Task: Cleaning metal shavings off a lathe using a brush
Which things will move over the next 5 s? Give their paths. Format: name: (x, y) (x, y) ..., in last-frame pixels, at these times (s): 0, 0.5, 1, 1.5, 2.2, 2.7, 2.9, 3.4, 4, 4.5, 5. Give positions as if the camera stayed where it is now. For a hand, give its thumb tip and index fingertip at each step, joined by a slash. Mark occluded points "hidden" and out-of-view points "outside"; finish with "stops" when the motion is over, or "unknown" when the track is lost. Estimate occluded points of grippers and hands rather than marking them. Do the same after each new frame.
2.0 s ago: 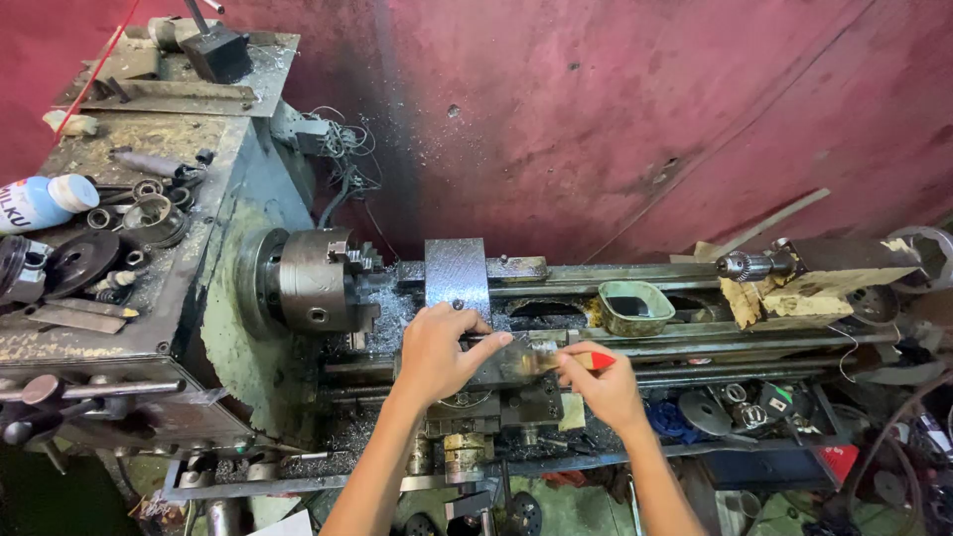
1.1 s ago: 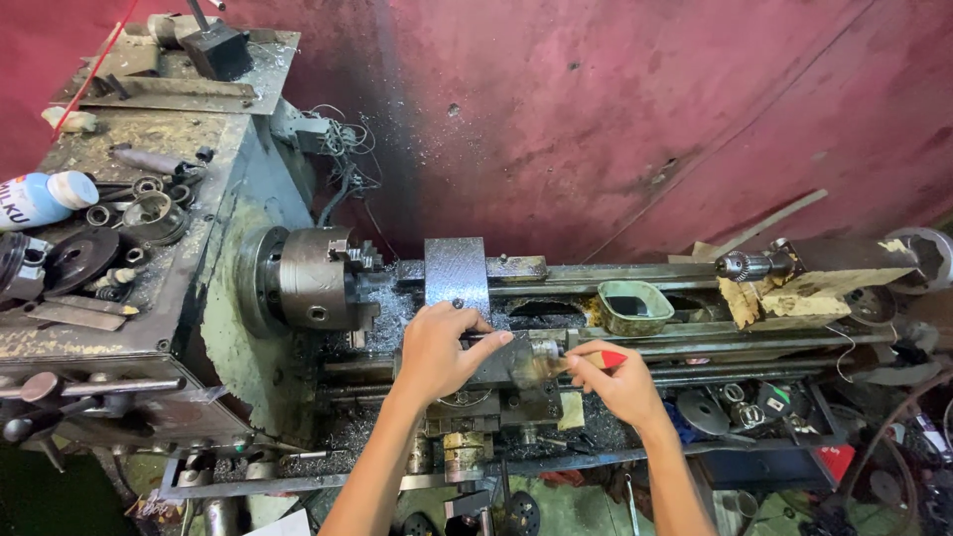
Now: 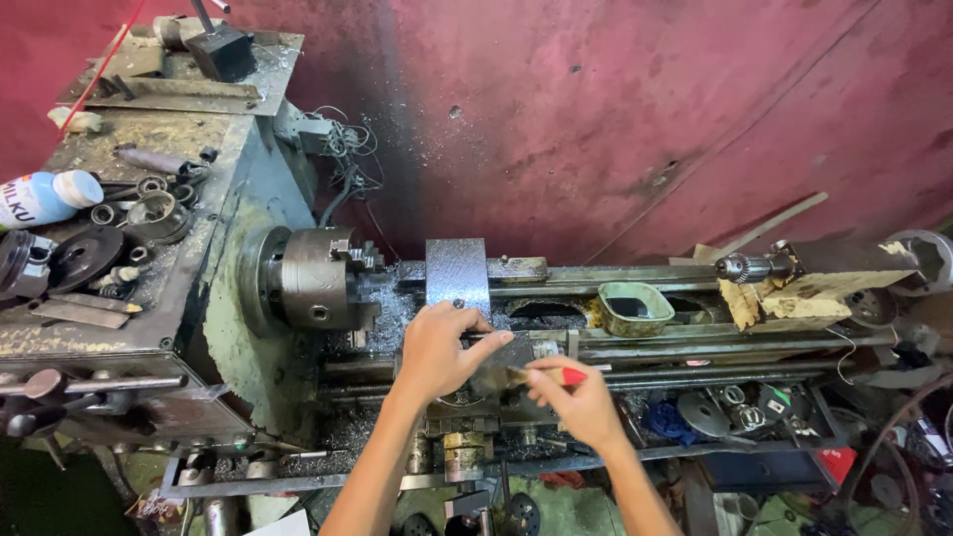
paintbrush with red-tipped wooden handle: (532, 378) (549, 364) (557, 355) (562, 342) (576, 337) (564, 340) (546, 351) (558, 340) (544, 340) (551, 334) (540, 334)
right hand: (532, 378)/(526, 375) (546, 366)/(540, 362) (553, 354)/(548, 349) (564, 347)/(561, 339) (576, 346)/(574, 340) (563, 349)/(564, 338) (547, 360)/(546, 349) (559, 346)/(556, 341) (546, 345)/(544, 336) (549, 340)/(548, 330) (540, 339)/(539, 330)

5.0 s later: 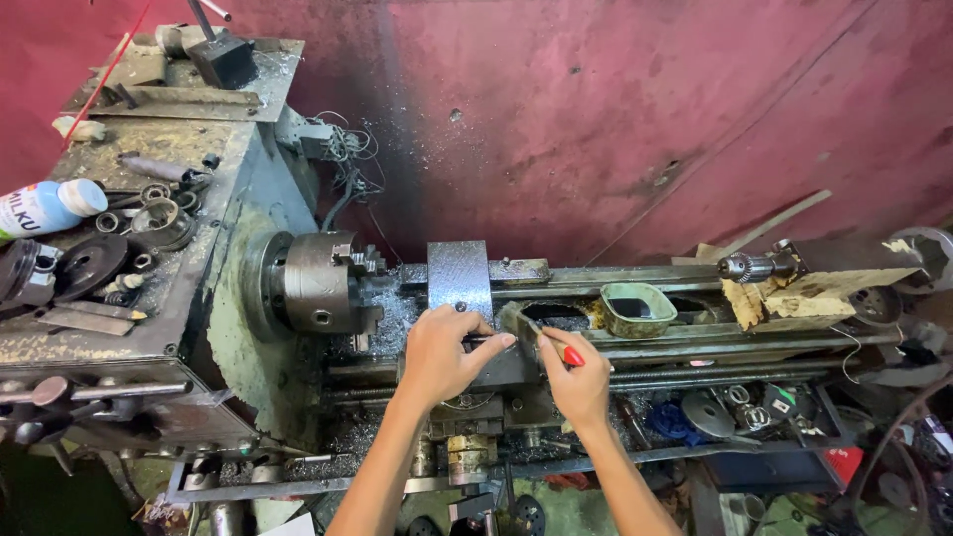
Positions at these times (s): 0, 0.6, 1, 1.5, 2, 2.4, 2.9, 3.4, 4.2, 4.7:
paintbrush with red-tipped wooden handle: (542, 337) (546, 343) (526, 359) (531, 381) (530, 390) (549, 357) (551, 359) (551, 352) (533, 384) (536, 359)
right hand: (543, 342)/(541, 333) (544, 348)/(544, 337) (524, 370)/(521, 356) (527, 387)/(521, 379) (525, 392)/(522, 385) (549, 364)/(547, 356) (551, 364)/(550, 356) (552, 358)/(551, 345) (529, 390)/(525, 381) (535, 365)/(533, 354)

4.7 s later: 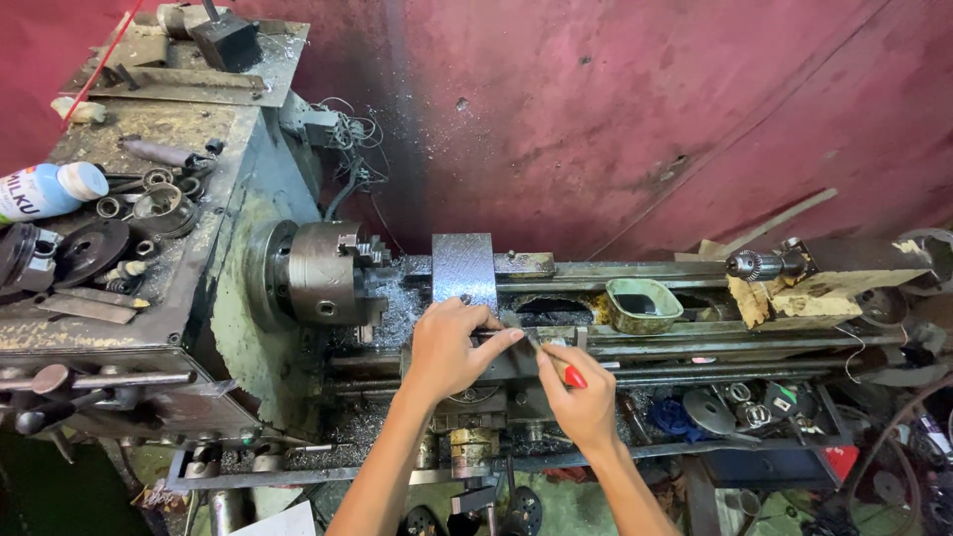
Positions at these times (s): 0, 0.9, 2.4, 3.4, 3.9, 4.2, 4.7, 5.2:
paintbrush with red-tipped wooden handle: (543, 354) (541, 359) (527, 353) (543, 341) (570, 337) (556, 358) (554, 359) (563, 362)
right hand: (542, 360)/(540, 349) (538, 369)/(534, 358) (514, 356)/(511, 348) (539, 353)/(537, 347) (572, 345)/(569, 337) (553, 362)/(548, 358) (551, 363)/(545, 358) (560, 364)/(556, 359)

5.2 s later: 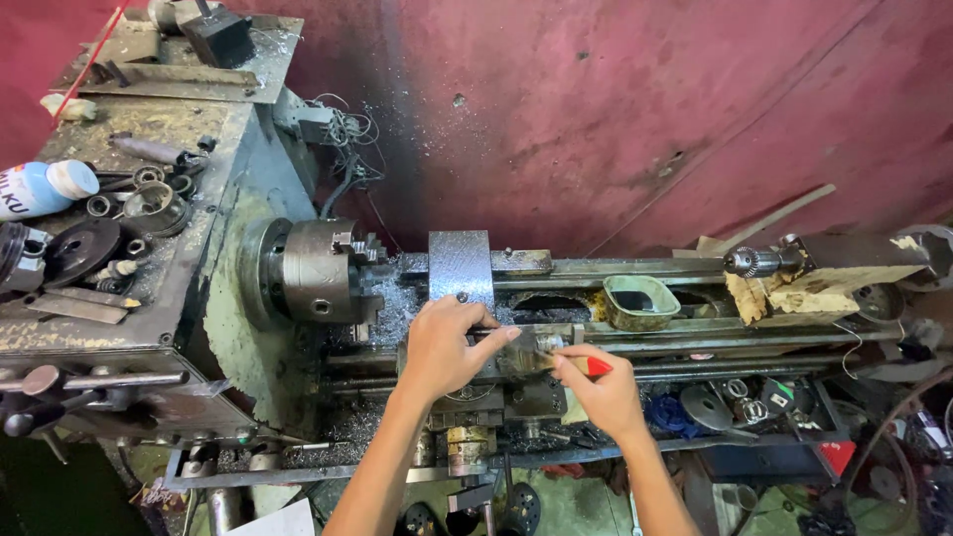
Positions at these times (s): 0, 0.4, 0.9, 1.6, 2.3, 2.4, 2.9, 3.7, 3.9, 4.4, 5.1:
paintbrush with red-tipped wooden handle: (560, 360) (568, 331) (570, 325) (554, 342) (531, 351) (538, 344) (524, 386) (521, 395) (503, 398) (512, 404) (498, 403)
right hand: (556, 362)/(552, 357) (571, 332)/(567, 326) (573, 329)/(569, 320) (553, 340)/(549, 335) (526, 355)/(522, 349) (538, 346)/(536, 339) (521, 380)/(513, 385) (519, 386)/(512, 390) (496, 393)/(491, 387) (510, 399)/(503, 398) (491, 401)/(485, 396)

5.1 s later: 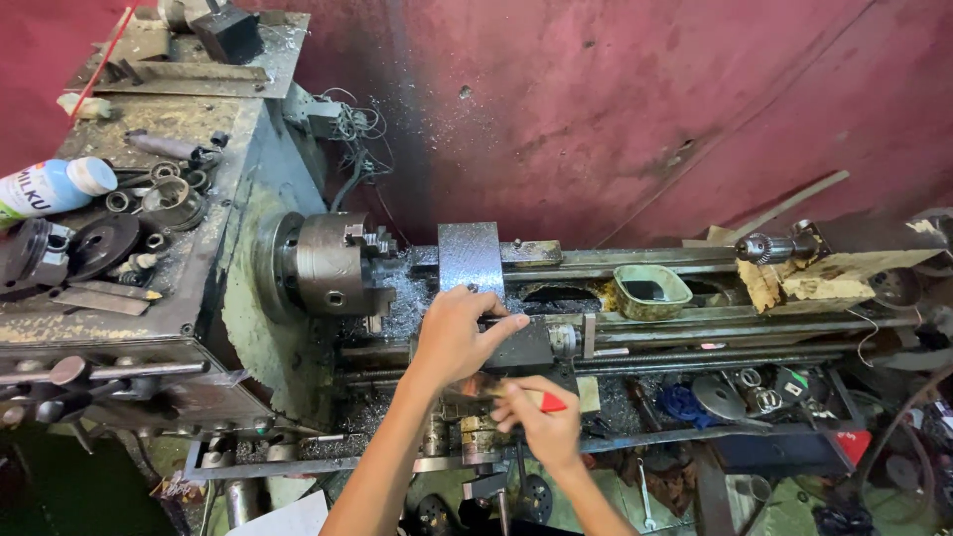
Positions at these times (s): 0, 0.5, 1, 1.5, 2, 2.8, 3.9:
paintbrush with red-tipped wooden handle: (512, 393) (541, 385) (530, 399) (529, 400) (518, 385) (572, 350) (521, 390)
left hand: (524, 320)/(505, 324) (525, 319)/(506, 324) (526, 320)/(503, 326) (526, 319)/(501, 327) (526, 319)/(499, 326) (525, 321)/(504, 327) (420, 286)/(399, 241)
right hand: (506, 391)/(500, 387) (538, 380)/(532, 380) (523, 407)/(516, 395) (525, 410)/(517, 392) (512, 379)/(506, 374) (574, 345)/(569, 345) (524, 400)/(520, 382)

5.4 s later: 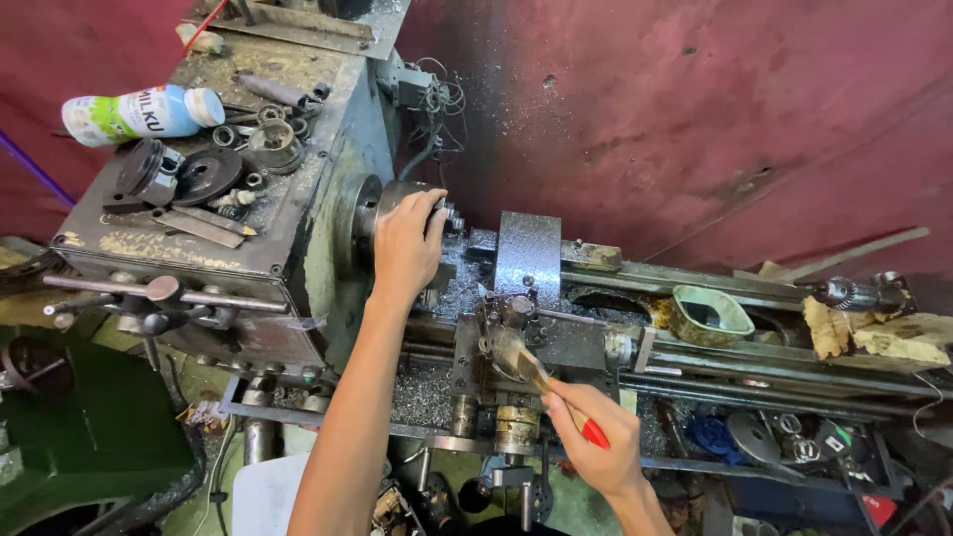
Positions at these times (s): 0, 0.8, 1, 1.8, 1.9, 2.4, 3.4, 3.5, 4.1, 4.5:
paintbrush with red-tipped wooden handle: (549, 389) (570, 403) (570, 392) (579, 418) (580, 418) (579, 407) (574, 404) (569, 393) (558, 408) (530, 402)
right hand: (552, 403)/(546, 385) (572, 410)/(568, 400) (570, 405)/(569, 384) (578, 429)/(575, 415) (580, 429)/(580, 415) (578, 425)/(579, 406) (573, 423)/(576, 399) (573, 413)/(577, 387) (554, 419)/(551, 401) (535, 419)/(531, 396)

